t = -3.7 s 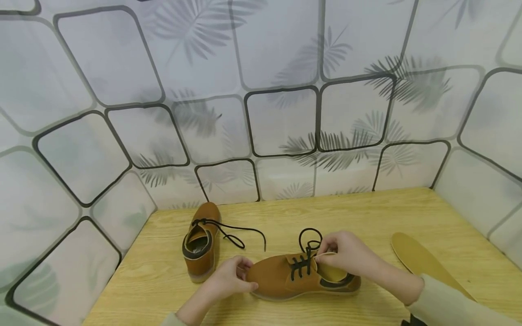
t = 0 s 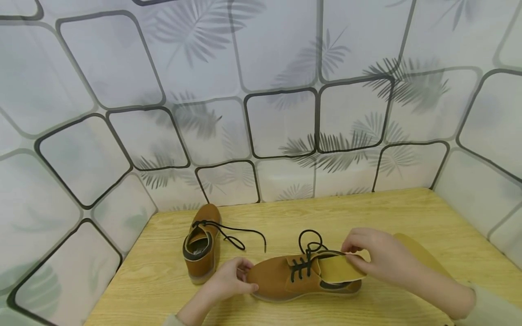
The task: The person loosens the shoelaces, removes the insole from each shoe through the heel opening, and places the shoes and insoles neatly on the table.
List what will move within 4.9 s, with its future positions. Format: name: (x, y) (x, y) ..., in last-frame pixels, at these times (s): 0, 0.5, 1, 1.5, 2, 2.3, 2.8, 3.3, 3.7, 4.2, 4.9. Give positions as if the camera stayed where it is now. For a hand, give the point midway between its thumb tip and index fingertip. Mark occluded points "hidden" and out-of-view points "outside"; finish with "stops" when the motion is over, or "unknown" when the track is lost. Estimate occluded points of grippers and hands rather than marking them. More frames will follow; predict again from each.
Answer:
tan insole: (339, 268) (339, 269) (338, 269) (337, 269) (337, 269) (337, 269) (340, 266) (343, 264) (346, 263) (349, 261) (353, 259)
right hand: (343, 257) (343, 260) (344, 265) (345, 270) (349, 273) (350, 272) (357, 270) (364, 262) (367, 262) (372, 260) (378, 257)

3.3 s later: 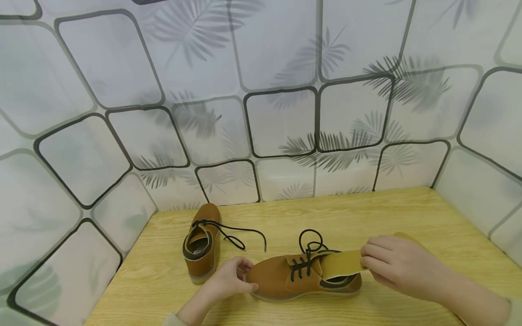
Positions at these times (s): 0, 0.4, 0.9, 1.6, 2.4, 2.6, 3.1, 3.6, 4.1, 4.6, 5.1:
tan insole: (343, 264) (346, 262) (349, 261) (353, 259) (359, 258) (360, 257) (364, 255) (368, 254) (372, 252) (376, 251) (381, 249)
right hand: (364, 262) (367, 261) (373, 259) (378, 257) (382, 256) (384, 256) (388, 254) (392, 253) (397, 251) (402, 248) (409, 248)

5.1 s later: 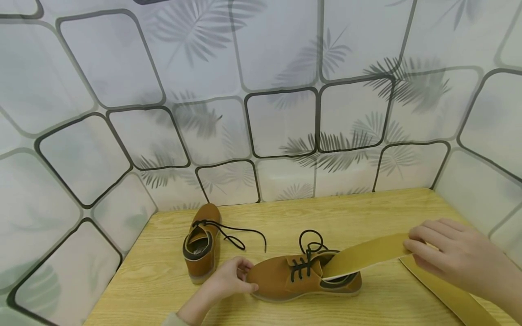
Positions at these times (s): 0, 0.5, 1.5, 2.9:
tan insole: (382, 249) (387, 247) (396, 244) (418, 223)
right hand: (409, 249) (418, 247) (435, 242) (469, 222)

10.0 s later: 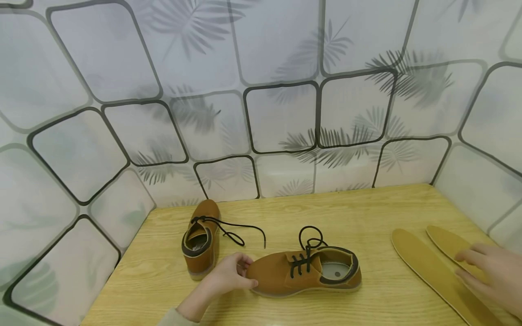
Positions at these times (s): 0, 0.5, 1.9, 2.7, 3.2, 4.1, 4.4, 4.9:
right hand: (448, 266) (422, 259) (382, 248) (354, 250) (347, 250) (349, 257) (349, 256) (351, 262)

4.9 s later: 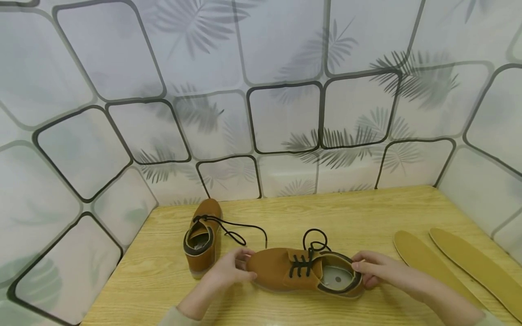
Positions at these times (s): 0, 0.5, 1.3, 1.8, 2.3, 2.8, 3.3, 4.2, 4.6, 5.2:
brown lace-up shoe: (304, 272) (298, 259) (286, 238) (275, 233) (268, 233) (262, 232) (258, 233) (253, 233) stops
left hand: (255, 265) (251, 241) (244, 209) (241, 201) (241, 199) (243, 200) (243, 206) (241, 211) (239, 213) (238, 215)
right hand: (353, 264) (347, 260) (329, 250) (309, 247) (293, 248) (279, 247) (270, 246) (260, 243) (259, 244) (264, 251)

